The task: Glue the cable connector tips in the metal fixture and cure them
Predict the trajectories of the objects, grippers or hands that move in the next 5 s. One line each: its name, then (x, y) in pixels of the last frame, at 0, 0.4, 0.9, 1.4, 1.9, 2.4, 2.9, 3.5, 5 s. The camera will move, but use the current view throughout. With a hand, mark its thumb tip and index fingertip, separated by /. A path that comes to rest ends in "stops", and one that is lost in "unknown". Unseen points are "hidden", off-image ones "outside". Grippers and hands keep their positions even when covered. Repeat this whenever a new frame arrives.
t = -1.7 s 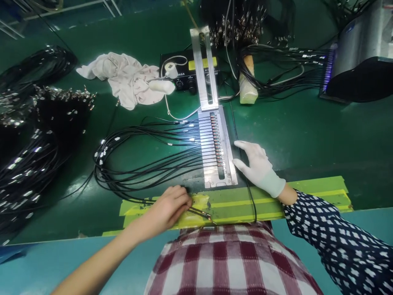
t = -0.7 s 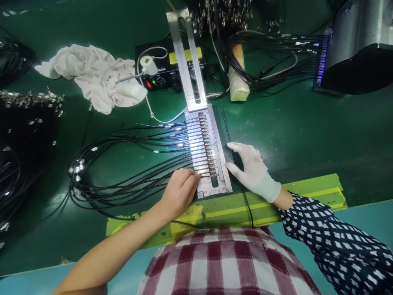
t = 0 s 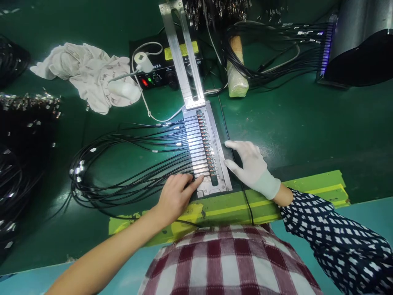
black cable with metal connector: (183, 221) (188, 225) (191, 181) (193, 180) (194, 180) (193, 182) hidden hidden hidden
left hand: (192, 186)/(203, 176) (191, 224)/(193, 221) (193, 188)/(201, 183) (192, 186)/(206, 178) (195, 186)/(205, 182) (187, 192)/(202, 182) (211, 196)/(216, 181) (202, 172)/(203, 154) (204, 134)/(203, 120)
right hand: (227, 159)/(225, 145) (228, 161)/(225, 146) (228, 161)/(224, 148) (227, 160)/(222, 152) stops

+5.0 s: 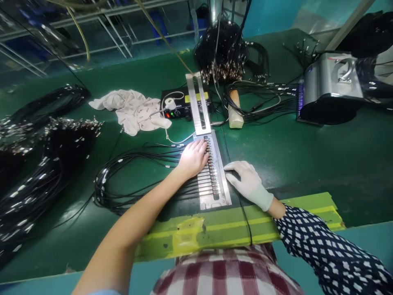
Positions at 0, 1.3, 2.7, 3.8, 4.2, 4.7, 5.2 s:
black glue syringe with white label: hidden (257, 88) (354, 138) (315, 143) (294, 145) (260, 156) (255, 152)
plastic-wrapped brown syringe holder: (235, 110) (235, 110) (267, 175) (251, 111) stops
left hand: (208, 156)/(208, 145) (239, 134)/(235, 124) (226, 203)/(248, 199) (263, 124)/(259, 106) (201, 138)/(198, 138) (198, 137)/(194, 135) (198, 138)/(197, 137)
right hand: (228, 175)/(224, 172) (260, 92)/(260, 97) outside/(328, 129) (347, 132)/(312, 130) (328, 133)/(285, 135) (255, 158)/(251, 150) (251, 157)/(245, 151)

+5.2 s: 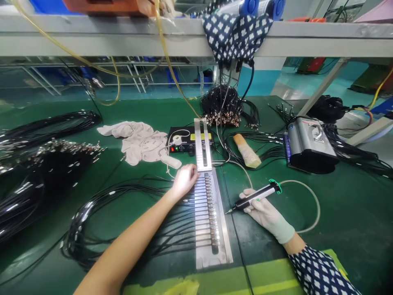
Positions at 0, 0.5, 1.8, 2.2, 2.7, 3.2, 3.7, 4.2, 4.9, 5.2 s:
black glue syringe with white label: (255, 196) (255, 194) (240, 192) (241, 193) (241, 192) (240, 189) (241, 195) stops
left hand: (199, 173)/(198, 171) (198, 178)/(196, 179) (198, 183)/(195, 183) stops
right hand: (252, 201)/(245, 193) (245, 197)/(241, 192) (220, 192)/(217, 185) (221, 192)/(218, 186) (221, 192)/(218, 185) (220, 190)/(218, 183) (222, 196)/(218, 188) stops

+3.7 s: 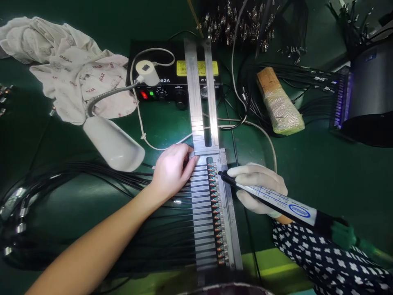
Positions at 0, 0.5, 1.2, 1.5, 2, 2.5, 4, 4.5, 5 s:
black glue syringe with white label: (284, 206) (285, 203) (286, 204) (284, 199) (287, 217) (286, 214) (289, 220) (288, 218) (291, 222)
right hand: (238, 190)/(235, 183) (238, 187)/(235, 182) (238, 187)/(236, 182) (237, 185)/(235, 179) (238, 198)/(237, 192) (238, 196)/(236, 190) (239, 202)/(238, 194) stops

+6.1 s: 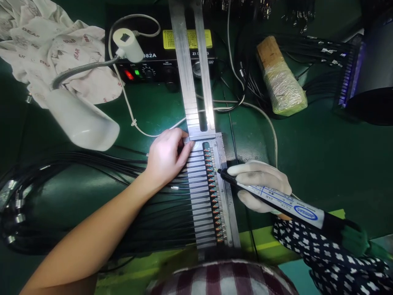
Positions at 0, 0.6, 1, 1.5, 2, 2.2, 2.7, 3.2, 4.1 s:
black glue syringe with white label: (289, 206) (292, 209) (291, 209) (293, 221) (295, 222) (295, 222) (292, 217) (294, 217) (295, 228)
right hand: (238, 189)/(237, 184) (238, 190)/(238, 185) (239, 190)/(238, 184) (236, 197)/(237, 193) (239, 198)/(239, 197) (239, 199)/(239, 196) (238, 194)/(238, 191) (239, 193)/(238, 191) (239, 202)/(241, 201)

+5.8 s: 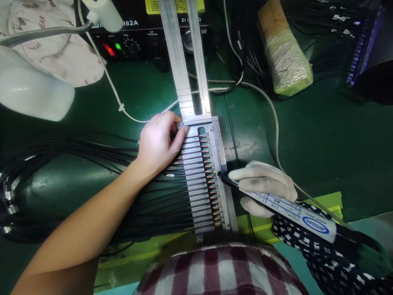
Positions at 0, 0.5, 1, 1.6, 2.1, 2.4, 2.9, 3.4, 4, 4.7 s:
black glue syringe with white label: (297, 216) (298, 220) (297, 217) (308, 236) (297, 227) (301, 232) (298, 227) (298, 225) (298, 237) (302, 239)
right hand: (239, 193)/(239, 190) (240, 195)/(241, 194) (238, 194)/(239, 191) (243, 201)/(245, 201) (239, 200)/(239, 199) (241, 203)/(241, 201) (240, 200)/(240, 198) (239, 201)/(240, 197) (241, 207)/(242, 206) (243, 209)/(244, 208)

